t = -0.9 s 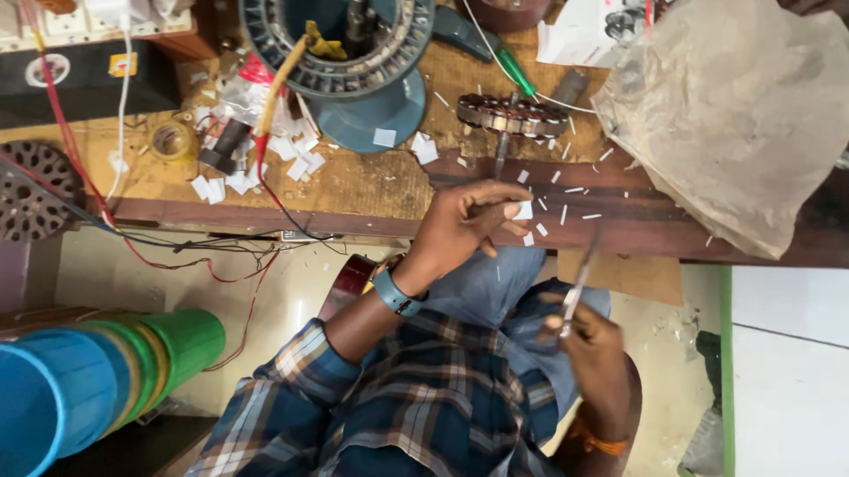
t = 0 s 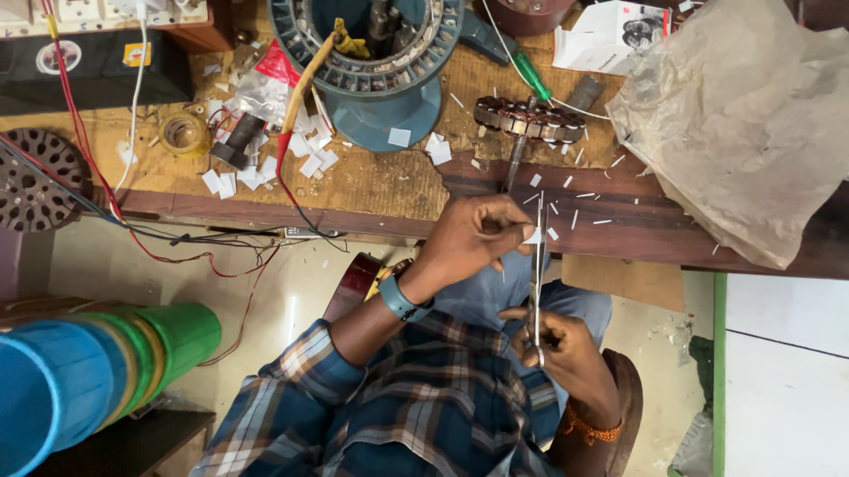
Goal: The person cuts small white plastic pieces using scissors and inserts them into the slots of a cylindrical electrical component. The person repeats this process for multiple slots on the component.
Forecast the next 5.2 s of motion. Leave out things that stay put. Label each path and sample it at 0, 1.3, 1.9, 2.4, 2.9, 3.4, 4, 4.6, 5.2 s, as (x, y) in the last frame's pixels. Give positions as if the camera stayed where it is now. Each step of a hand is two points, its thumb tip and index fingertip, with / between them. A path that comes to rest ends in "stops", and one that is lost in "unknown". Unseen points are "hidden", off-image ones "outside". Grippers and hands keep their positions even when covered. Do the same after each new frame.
metal scissors: (537, 281) (626, 194) stops
small white plastic piece: (533, 236) (514, 288) (533, 272) (537, 255) (543, 249) (540, 248) (529, 254) (520, 238) (525, 276)
left hand: (528, 232)/(527, 233) (506, 285)/(508, 281) (531, 267)/(532, 266) (527, 252)/(529, 248) (541, 251)/(544, 241) (526, 250)/(532, 240) (521, 254)/(523, 251) (504, 245)/(512, 231) (521, 299)/(536, 269)
right hand: (510, 356)/(502, 319) (618, 239)/(606, 211) (538, 277)/(547, 268) (545, 258)/(548, 248) (553, 261)/(553, 249) (539, 250)/(554, 242) (540, 262)/(550, 252) (526, 239)/(527, 233) (538, 277)/(538, 277)

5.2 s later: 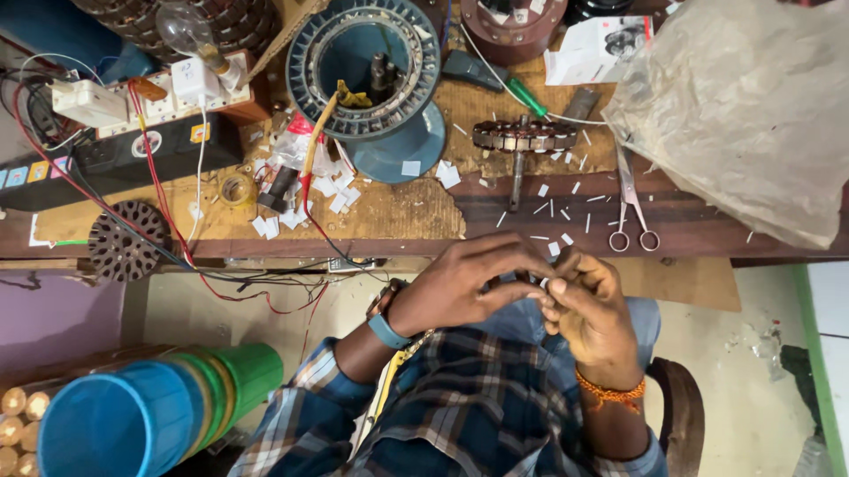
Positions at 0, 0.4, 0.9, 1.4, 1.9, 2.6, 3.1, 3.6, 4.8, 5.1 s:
small white plastic piece: (544, 282) (536, 291) (589, 264) (631, 227) (536, 201) (549, 209) (578, 189) (573, 195) (574, 190) (580, 188)
slotted motor stator with shaft: (524, 136) (524, 136) (524, 136) (528, 160) (529, 175) (526, 182) (546, 184) (548, 184) stops
left hand: (537, 303)/(547, 272) (530, 303)/(531, 287) (532, 228)/(551, 172) (529, 180)/(544, 93) (539, 199)/(552, 105) (540, 202)/(552, 169) (565, 204)/(573, 166) (565, 205)/(573, 167) (570, 201)/(572, 163) (574, 197)/(578, 161)
right hand: (560, 284)/(562, 284) (549, 295)/(551, 295) (598, 279)/(595, 265) (640, 234)/(653, 218) (548, 206)/(550, 199) (555, 206)/(566, 210) (589, 192)/(598, 187) (590, 199)/(588, 185) (596, 204)/(591, 190) (600, 198)/(596, 189)

